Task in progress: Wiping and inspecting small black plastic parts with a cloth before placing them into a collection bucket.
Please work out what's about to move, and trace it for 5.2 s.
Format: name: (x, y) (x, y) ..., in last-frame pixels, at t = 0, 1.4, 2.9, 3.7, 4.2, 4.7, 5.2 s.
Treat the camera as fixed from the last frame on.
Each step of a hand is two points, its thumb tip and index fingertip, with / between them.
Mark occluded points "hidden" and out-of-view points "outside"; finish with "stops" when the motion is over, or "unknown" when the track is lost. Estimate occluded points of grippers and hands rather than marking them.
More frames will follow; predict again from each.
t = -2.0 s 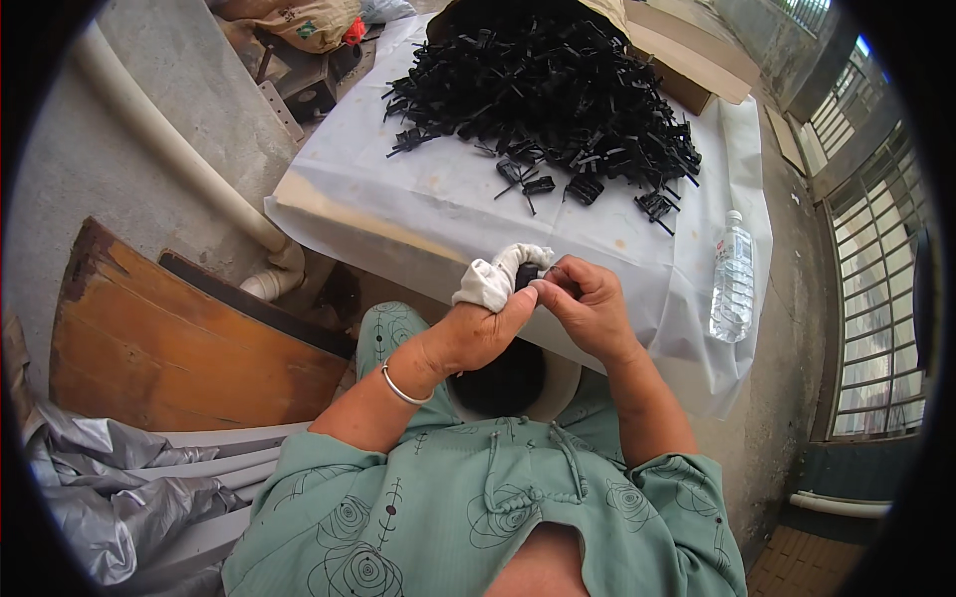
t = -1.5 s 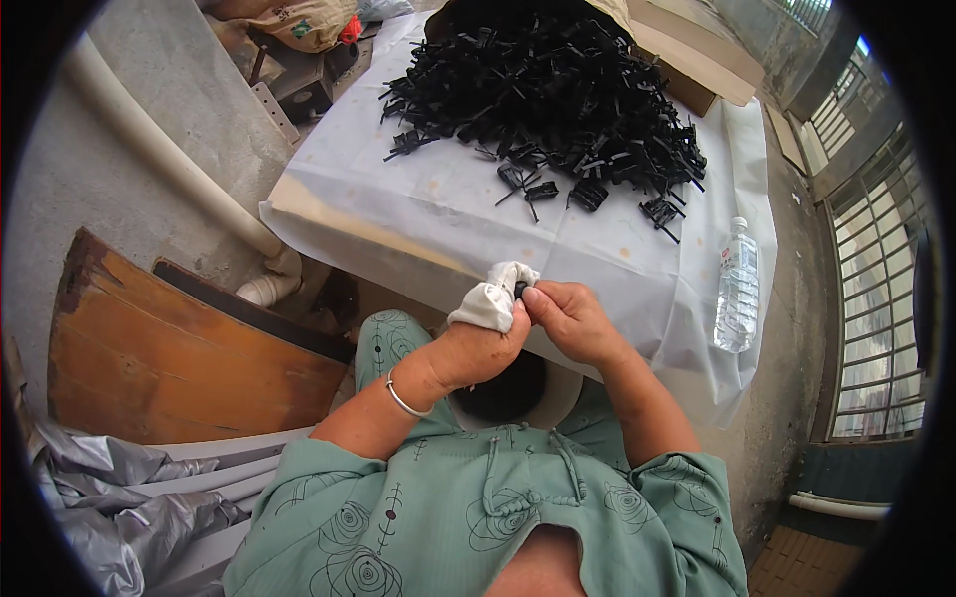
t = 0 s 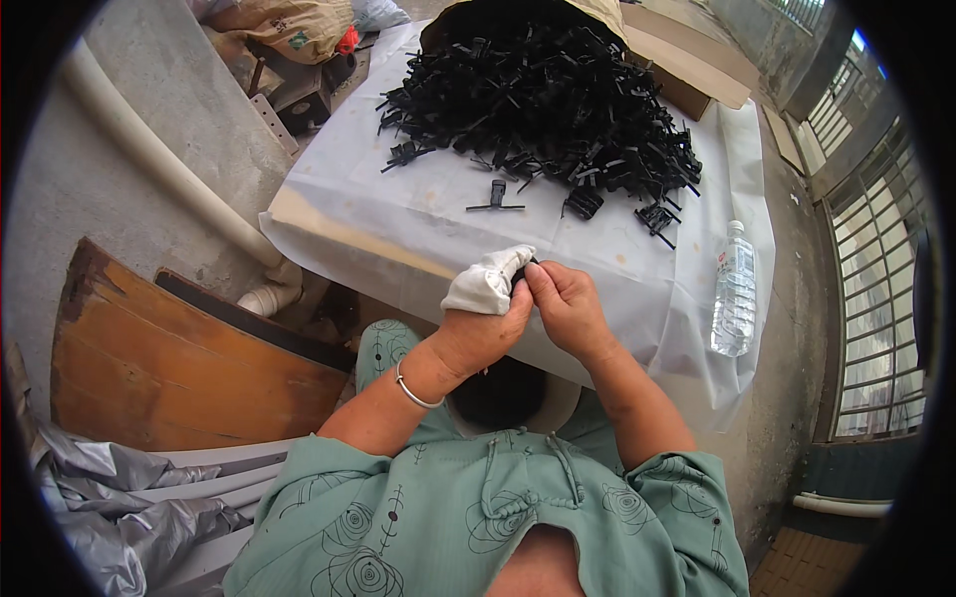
small black plastic part: (497, 194) (497, 194) (477, 244) (533, 280) (532, 289) (540, 291) (518, 260)
left hand: (524, 284)/(525, 257) (512, 289)/(526, 255) (464, 253)/(475, 239) (536, 296)/(538, 260) (531, 296)/(534, 262) (536, 298)/(540, 265) (529, 271)/(527, 233)
right hand: (526, 271)/(524, 293) (528, 289)/(531, 281) (503, 275)/(504, 263) (534, 266)/(545, 284) (534, 283)/(537, 305) (541, 285)/(535, 309) (561, 296)/(560, 286)

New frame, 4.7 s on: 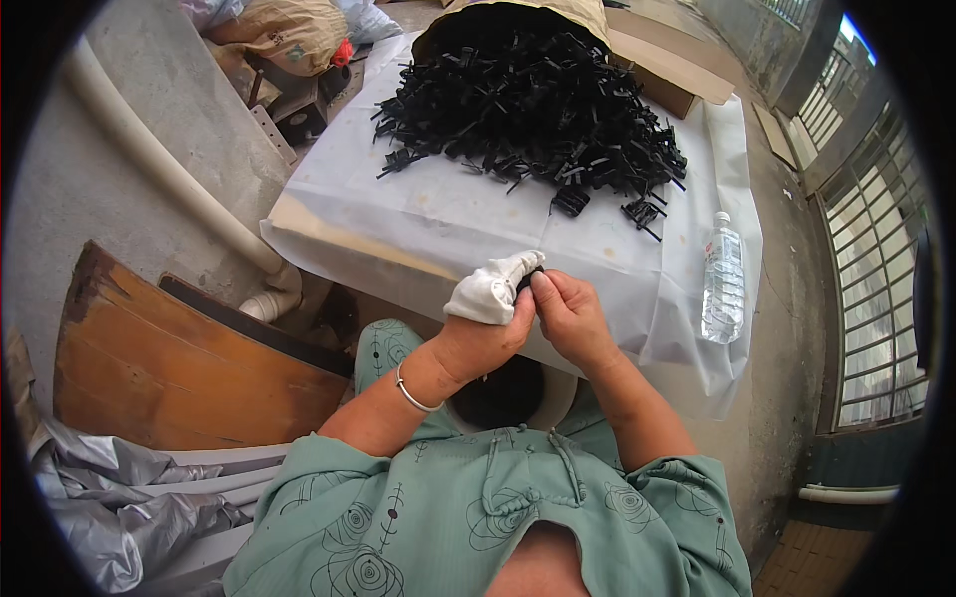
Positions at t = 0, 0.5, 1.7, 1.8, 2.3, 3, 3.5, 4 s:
small black plastic part: (526, 281) (504, 253) (522, 283) (517, 295) hidden hidden hidden hidden
small black plastic part: hidden hidden hidden hidden (554, 233) (524, 286) (525, 276) (509, 277)
left hand: (527, 292)/(530, 262) (519, 267)/(517, 232) (521, 301)/(531, 274) (517, 314)/(528, 278) (499, 287)/(506, 269) (525, 300)/(533, 274) (527, 293)/(531, 264) (516, 282)/(515, 253)
right hand: (531, 280)/(526, 304) (551, 290)/(550, 281) (531, 284)/(536, 305) (547, 270)/(553, 285) (555, 235)/(567, 229) (534, 326)/(536, 307) (541, 283)/(543, 294) (531, 283)/(525, 302)

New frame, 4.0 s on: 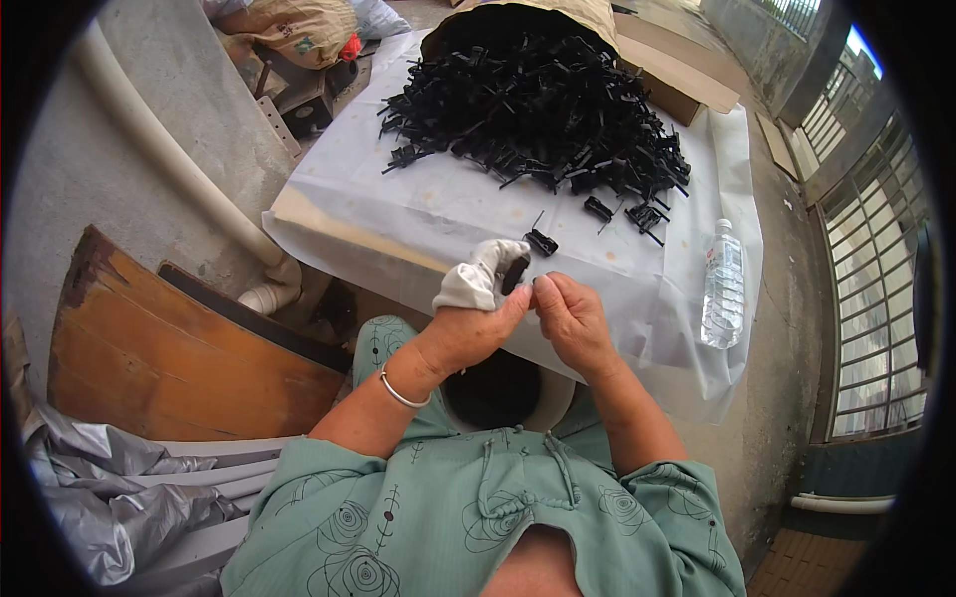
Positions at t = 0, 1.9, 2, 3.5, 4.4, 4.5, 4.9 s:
small black plastic part: (541, 242) (529, 292) (529, 287) (533, 285) hidden hidden hidden
bunch of black plastic parts: hidden hidden hidden hidden (637, 173) (648, 180) (589, 196)
left hand: (520, 280)/(520, 250) (526, 301)/(535, 282) (528, 297)/(536, 278) (532, 296)/(546, 269) (507, 328)/(524, 298) (511, 330)/(524, 310) (505, 335)/(517, 317)
right hand: (535, 281)/(528, 300) (537, 305)/(541, 281) (534, 309)/(538, 285) (540, 296)/(546, 291) (668, 166)/(667, 177) (685, 149)/(687, 161) (605, 173)/(617, 178)

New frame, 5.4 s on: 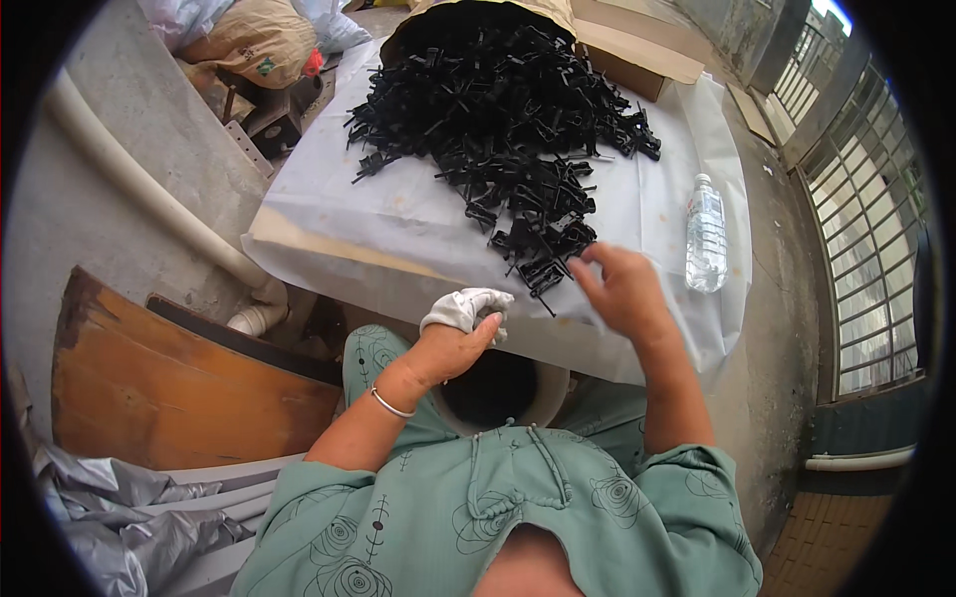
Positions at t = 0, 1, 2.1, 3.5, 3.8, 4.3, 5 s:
small black plastic part: (541, 275) (512, 313) (499, 310) hidden hidden hidden hidden
small black plastic part: hidden hidden (536, 266) (534, 279) (556, 270) (559, 307) (532, 325)
left hand: (500, 316)/(509, 300) (519, 341)/(522, 310) (499, 323)/(509, 290) (488, 307)/(497, 284) (506, 299)/(514, 281) (499, 285)/(507, 289) (527, 315)/(528, 300)
right hand: (571, 262)/(585, 256) (538, 323)/(542, 331) (517, 322)/(523, 316) (531, 294)/(536, 264) (555, 281)/(558, 271) (578, 269)/(561, 290) (534, 312)/(531, 291)

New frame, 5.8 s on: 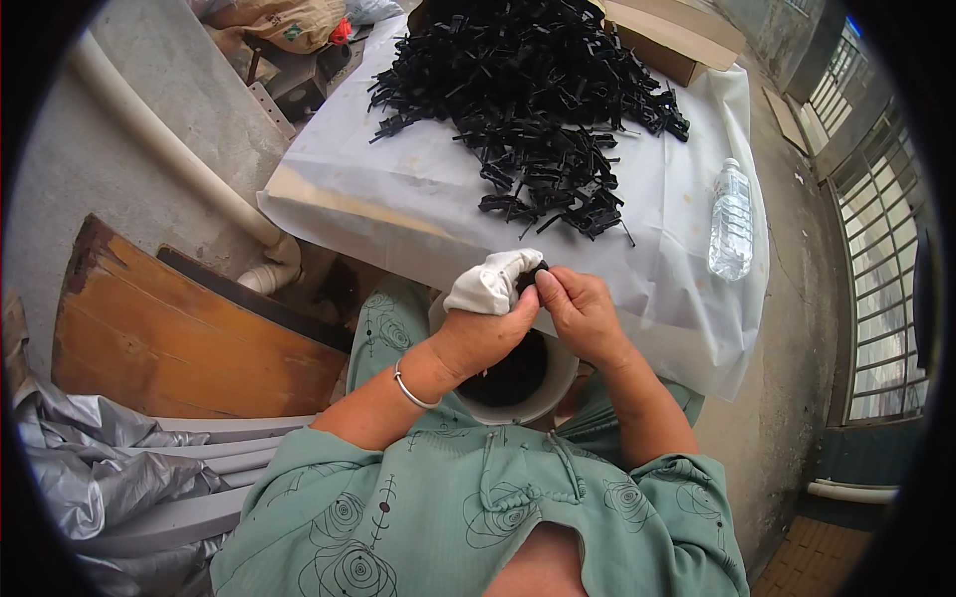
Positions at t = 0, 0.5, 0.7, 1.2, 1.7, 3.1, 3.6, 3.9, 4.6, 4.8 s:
small black plastic part: (530, 278) (530, 276) (533, 274) (499, 256) (516, 275) hidden hidden hidden hidden hidden
small black plastic part: hidden hidden hidden hidden (584, 220) (581, 233) (542, 263) (553, 267) (532, 269) (528, 258)
left hand: (530, 285)/(534, 259) (532, 290)/(535, 260) (527, 287)/(531, 260) (511, 267)/(516, 237) (524, 289)/(536, 267) (511, 260)/(527, 247) (540, 276)/(548, 252) (546, 287)/(556, 257) (540, 284)/(539, 252) (536, 274)/(535, 243)
right hand: (538, 276)/(538, 295) (539, 279)/(531, 301) (531, 277)/(522, 299) (538, 294)/(539, 283) (537, 283)/(543, 298) (585, 252)/(597, 240) (551, 292)/(559, 272) (551, 267)/(565, 275) (553, 275)/(549, 289) (551, 290)/(552, 285)

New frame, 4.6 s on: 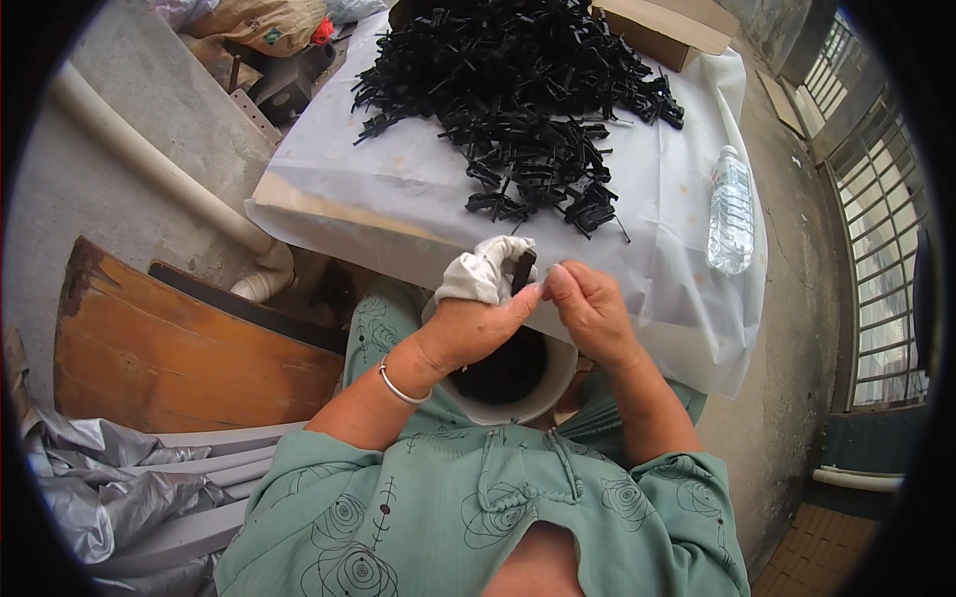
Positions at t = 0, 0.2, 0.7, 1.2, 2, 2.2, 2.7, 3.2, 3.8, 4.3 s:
small black plastic part: hidden hidden hidden hidden (571, 251) (602, 219) (568, 296) (548, 278) (528, 250) (535, 274)
left hand: (533, 285)/(531, 252) (528, 276)/(527, 243) (526, 290)/(542, 269) (537, 296)/(544, 272) (556, 264)/(548, 229) (559, 251)/(547, 220) (559, 302)/(569, 277) (547, 289)/(552, 260) (534, 261)/(532, 234) (541, 292)/(552, 273)
right hand: (546, 276)/(543, 289) (545, 290)/(546, 285) (539, 291)/(549, 283) (539, 284)/(543, 301) (581, 268)/(584, 285) (608, 251)/(607, 270) (567, 269)/(589, 280) (554, 282)/(551, 302) (556, 284)/(555, 282) (553, 282)/(559, 281)

